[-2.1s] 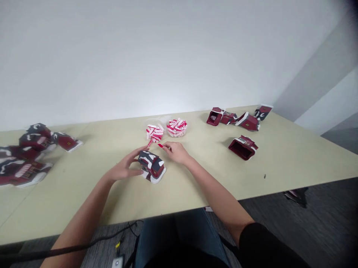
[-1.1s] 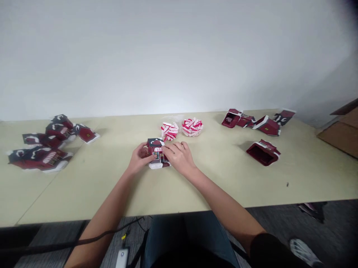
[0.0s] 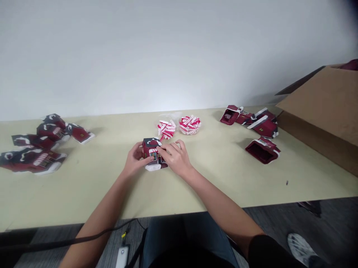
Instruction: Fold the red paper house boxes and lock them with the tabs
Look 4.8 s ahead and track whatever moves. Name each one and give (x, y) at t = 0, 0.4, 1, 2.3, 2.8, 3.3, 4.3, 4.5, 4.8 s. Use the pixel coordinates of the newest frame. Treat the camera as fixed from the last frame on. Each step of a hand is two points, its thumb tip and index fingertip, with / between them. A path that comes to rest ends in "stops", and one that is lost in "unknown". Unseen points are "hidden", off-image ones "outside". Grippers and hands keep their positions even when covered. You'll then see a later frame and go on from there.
red paper house box: (153, 154) (153, 154) (152, 157) (126, 177) (96, 175) (59, 172) stops
red paper house box: hidden hidden hidden hidden hidden (236, 160) (236, 160) (232, 156) (224, 153)
red and white striped tab: (153, 150) (154, 150) (150, 155) (127, 177) (97, 174) (57, 170) stops
left hand: (154, 159)/(149, 144) (155, 158)/(149, 143) (154, 157)/(149, 145) (125, 180)/(112, 165) unknown
right hand: (161, 149)/(157, 148) (163, 149)/(159, 148) (156, 154)/(154, 155) (132, 194)/(145, 161) (175, 203)/(174, 189) (217, 190)/(222, 179) (234, 170)/(244, 160) (230, 167)/(237, 157) (228, 163)/(230, 153)

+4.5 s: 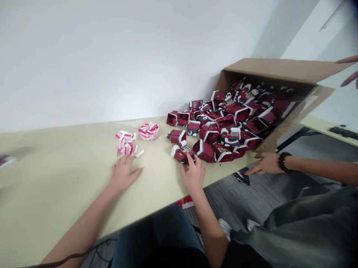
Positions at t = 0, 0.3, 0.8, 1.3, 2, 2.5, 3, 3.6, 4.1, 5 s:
red paper house box: (183, 154) (177, 153) (178, 152) (144, 163) (121, 162) (122, 162) (129, 161) (129, 160) (129, 160) (127, 163)
red and white striped tab: (140, 153) (140, 153) (140, 153) (139, 153) (139, 153) (140, 148) (132, 157) (131, 160) (132, 160) (129, 168)
left hand: (141, 167)/(137, 157) (140, 167)/(136, 158) (140, 167)/(136, 158) (141, 178)/(134, 150) (121, 156)/(113, 153) (119, 153)/(118, 152) (124, 155)/(126, 152) (133, 163)/(129, 153) (133, 161)/(128, 152) (130, 170)/(122, 158)
right hand: (183, 164)/(187, 154) (182, 161)/(183, 153) (177, 160)/(191, 148) (159, 162)/(136, 166) (143, 153)/(140, 154) (140, 147)/(139, 147) (136, 152)/(136, 156) (134, 155)/(133, 160) (138, 158)/(135, 157) (131, 172)/(133, 145)

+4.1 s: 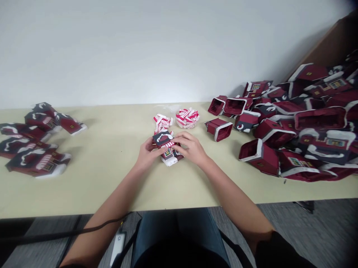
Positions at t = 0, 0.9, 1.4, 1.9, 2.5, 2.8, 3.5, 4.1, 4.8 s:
red paper house box: (167, 148) (166, 152) (121, 152) (53, 151) stops
red paper house box: (260, 156) (260, 156) (260, 156) (260, 156) (260, 156) (209, 149) (192, 158) (147, 140) (138, 135)
red paper house box: (298, 165) (298, 165) (298, 165) (295, 164) (233, 150) (228, 150) stops
red paper house box: hidden hidden outside outside outside (349, 181) (285, 153) stops
red and white striped tab: (167, 146) (163, 154) (120, 152) (60, 149) stops
left hand: (168, 147)/(164, 137) (164, 157)/(157, 141) unknown
right hand: (173, 146)/(170, 143) (165, 159)/(170, 130) (249, 154)/(255, 138) (281, 152)/(336, 144) (228, 145)/(251, 132) (303, 165)/outside (244, 162)/(255, 152) (200, 151)/(204, 144) (168, 139)/(170, 134)

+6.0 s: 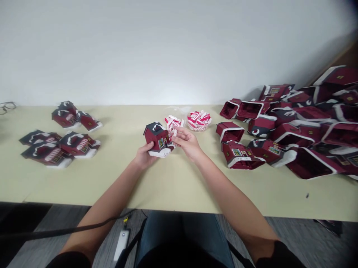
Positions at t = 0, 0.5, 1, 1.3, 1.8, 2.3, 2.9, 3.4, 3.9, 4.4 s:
red paper house box: (158, 140) (158, 141) (157, 142) (156, 142) (156, 143) (154, 142) (153, 145) (155, 140) stops
red and white striped tab: (173, 135) (168, 136) (167, 141) (167, 142) (167, 144) (165, 144) (165, 149) (165, 143) (164, 140) (166, 140)
left hand: (155, 141)/(164, 135) (150, 140)/(161, 140) (156, 146)/(158, 135) (159, 152)/(156, 136) (159, 154)/(155, 137) (157, 156)/(153, 136) (156, 163)/(147, 134) (158, 153)/(153, 134) (157, 148)/(156, 136) (159, 149)/(156, 137)
right hand: (171, 138)/(173, 129) (162, 146)/(168, 133) (162, 147)/(168, 136) (161, 149)/(168, 140) (161, 151)/(169, 143) (159, 152)/(166, 142) (158, 160)/(164, 144) (159, 152)/(163, 139) (159, 146)/(164, 136) (162, 146)/(165, 135)

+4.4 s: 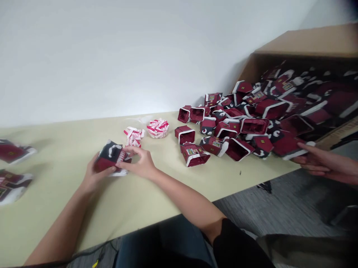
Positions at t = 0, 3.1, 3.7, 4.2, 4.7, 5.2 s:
red paper house box: (194, 154) (88, 152) (111, 156) (122, 158) stops
red and white striped tab: hidden (137, 150) (137, 142) (131, 148) (128, 154) (128, 155)
left hand: (116, 168)/(113, 156) (90, 148)/(92, 141) (109, 159)/(112, 145) (117, 159)/(123, 150) (122, 162)/(122, 150) (124, 164)/(121, 151)
right hand: (116, 165)/(121, 152) (134, 156)/(136, 150) (137, 147)/(143, 141) (133, 145)/(133, 148) (128, 153)/(129, 149) (126, 157)/(125, 148)

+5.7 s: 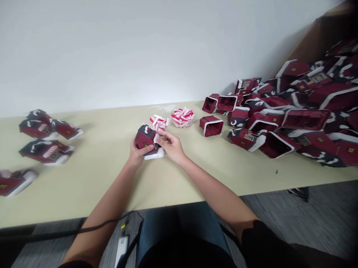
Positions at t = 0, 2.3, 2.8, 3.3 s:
red paper house box: (149, 142) (65, 160) (51, 153) (35, 145)
red and white striped tab: (157, 138) (71, 154) hidden hidden
left hand: (154, 146)/(149, 136) (75, 166)/(55, 158) unknown
right hand: (155, 138)/(154, 133) (204, 119)/(203, 115) (201, 126)/(217, 117) (206, 118)/(220, 116)

